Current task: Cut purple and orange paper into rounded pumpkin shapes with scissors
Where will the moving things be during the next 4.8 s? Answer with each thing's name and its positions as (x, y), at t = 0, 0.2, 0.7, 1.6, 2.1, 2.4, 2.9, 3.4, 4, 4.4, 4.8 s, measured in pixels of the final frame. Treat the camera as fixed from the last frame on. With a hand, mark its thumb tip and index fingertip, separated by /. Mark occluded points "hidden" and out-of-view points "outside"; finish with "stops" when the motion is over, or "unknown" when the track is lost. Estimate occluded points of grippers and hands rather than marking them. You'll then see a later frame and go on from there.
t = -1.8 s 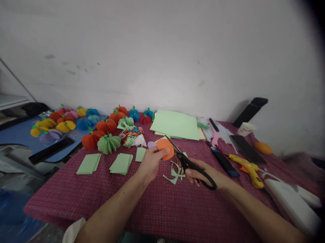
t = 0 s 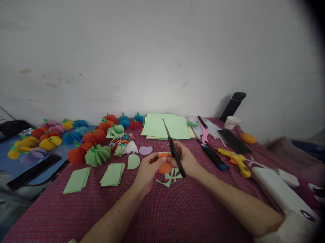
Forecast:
black-handled scissors: (173, 146) (172, 147) (171, 146) (176, 170) (176, 171) (176, 169) (176, 169) (177, 169) (179, 169) stops
orange paper template: (165, 164) (165, 165) (162, 163) (157, 164) stops
rounded green paper piece: (165, 153) (165, 154) (162, 153) (156, 152) (156, 152) (156, 152) (156, 152) (156, 152) (155, 153) hidden hidden
left hand: (166, 158)/(167, 155) (165, 157)/(167, 157) (162, 156)/(163, 157) (157, 154)/(156, 157) (158, 155)/(157, 157) (158, 155)/(157, 158) (158, 155)/(157, 157) (158, 155)/(156, 158) (158, 156)/(157, 159) stops
right hand: (166, 162)/(169, 148) (165, 162)/(169, 148) (166, 160)/(168, 147) (178, 181)/(170, 174) (176, 180)/(170, 174) (175, 179)/(170, 174) (175, 180)/(170, 174) (176, 179)/(171, 174) (179, 180)/(175, 178) (180, 179)/(176, 178) (182, 179)/(175, 174)

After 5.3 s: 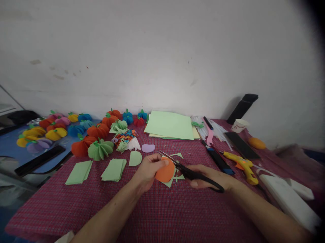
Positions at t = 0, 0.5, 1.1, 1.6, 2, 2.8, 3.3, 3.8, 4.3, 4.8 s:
black-handled scissors: (187, 172) (187, 172) (188, 171) (191, 171) (194, 172) (184, 161) (183, 160) (188, 158) stops
orange paper template: (166, 170) (166, 171) (166, 173) (167, 175) (167, 177) (150, 151) (149, 150) (174, 170) stops
left hand: (169, 161)/(164, 165) (169, 162)/(164, 165) (170, 164)/(167, 167) (172, 166)/(169, 168) (173, 169)/(170, 170) (151, 145)/(150, 147) (149, 145)/(148, 145) (176, 164)/(175, 165) (172, 160)/(177, 163) (171, 159)/(178, 167)
right hand: (192, 186)/(183, 180) (191, 184)/(180, 177) (193, 183)/(182, 177) (196, 184)/(186, 178) (198, 184)/(184, 174) (191, 167)/(188, 160) (191, 162)/(188, 160) (179, 173)/(180, 173) (182, 170)/(182, 176) (181, 170)/(181, 175)

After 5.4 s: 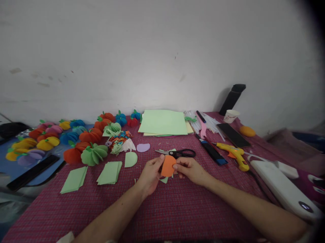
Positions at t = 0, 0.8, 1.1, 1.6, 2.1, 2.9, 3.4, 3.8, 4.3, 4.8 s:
orange paper template: (169, 166) (171, 163) (177, 155) (176, 160) (176, 162) (172, 181) (169, 190) (169, 191) (170, 192) (170, 189)
rounded green paper piece: hidden (161, 159) (153, 151) (129, 157) stops
folded green paper rectangle: (109, 172) (109, 172) (109, 172) (109, 172) (109, 172) (109, 172) (109, 172) (111, 174) (111, 174) (117, 159)
left hand: (163, 156)/(172, 161) (163, 158)/(163, 157) (149, 149)/(150, 150) (126, 155)/(125, 151) (126, 155)/(126, 151) (144, 175)/(147, 170) (109, 173)/(104, 168) (111, 174)/(106, 169) (110, 176)/(111, 168) (117, 164)/(122, 162)
right hand: (174, 166)/(175, 171) (176, 161)/(176, 162) (181, 155)/(179, 154) (178, 158)/(178, 160) (178, 159)/(177, 161) (175, 174)/(172, 169) (171, 183)/(169, 178) (171, 184)/(169, 180) (171, 186)/(167, 182) (171, 184)/(171, 185)

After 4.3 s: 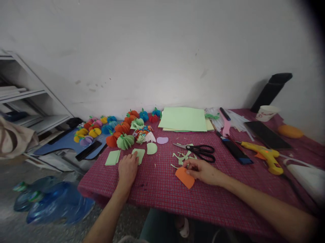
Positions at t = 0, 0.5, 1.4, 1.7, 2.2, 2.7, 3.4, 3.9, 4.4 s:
orange paper template: (185, 178) (185, 174) (171, 135) (171, 135) stops
folded green paper rectangle: (138, 155) (141, 144) (162, 136) (163, 136) (171, 144) (170, 146) (170, 146) (170, 146) (174, 131)
left hand: (137, 158)/(137, 152) (143, 148)/(146, 147) (166, 135)/(169, 134) (166, 137)/(170, 136) (167, 138)/(171, 138) (169, 138)/(171, 142) (168, 138)/(168, 145) (168, 138)/(169, 144) (167, 136)/(172, 139)
right hand: (187, 172)/(183, 169) (186, 171)/(186, 172) (174, 132)/(173, 135) (173, 133)/(174, 136) (174, 133)/(176, 136) (173, 134)/(176, 136) (173, 134)/(175, 136) (173, 135)/(176, 133) (174, 134)/(178, 128)

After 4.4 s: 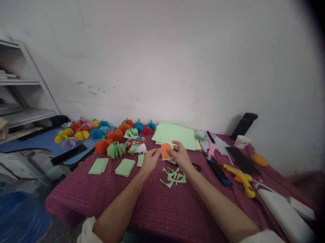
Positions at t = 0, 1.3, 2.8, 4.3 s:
orange paper template: (166, 151) (159, 146) (164, 148) (163, 152)
folded green paper rectangle: (170, 145) (158, 155) (167, 156) (167, 158)
left hand: (161, 150)/(165, 153) (156, 147)/(158, 149) (160, 148)/(163, 148) (161, 150)/(161, 145)
right hand: (168, 149)/(172, 143) (166, 150)/(164, 147) (169, 147)/(167, 149) (167, 149)/(166, 152)

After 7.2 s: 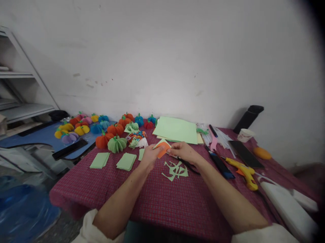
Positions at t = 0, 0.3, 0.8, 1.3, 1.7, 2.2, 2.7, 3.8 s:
black-handled scissors: (185, 163) (184, 160) (185, 160) (194, 156) (176, 152) (175, 159) stops
orange paper template: (162, 149) (156, 144) (154, 143) (155, 143) (156, 143) (159, 146) stops
folded green paper rectangle: (162, 142) (154, 137) (151, 136) (152, 137) (154, 135) (157, 137) stops
left hand: (164, 147)/(165, 148) (158, 141)/(158, 141) (157, 140)/(155, 139) (156, 140)/(156, 139) (156, 140)/(156, 139) (160, 143)/(160, 143) stops
right hand: (169, 151)/(170, 155) (186, 160)/(180, 156) (195, 167)/(188, 160) (192, 167)/(188, 158) (176, 169)/(170, 153) (175, 167)/(169, 160) stops

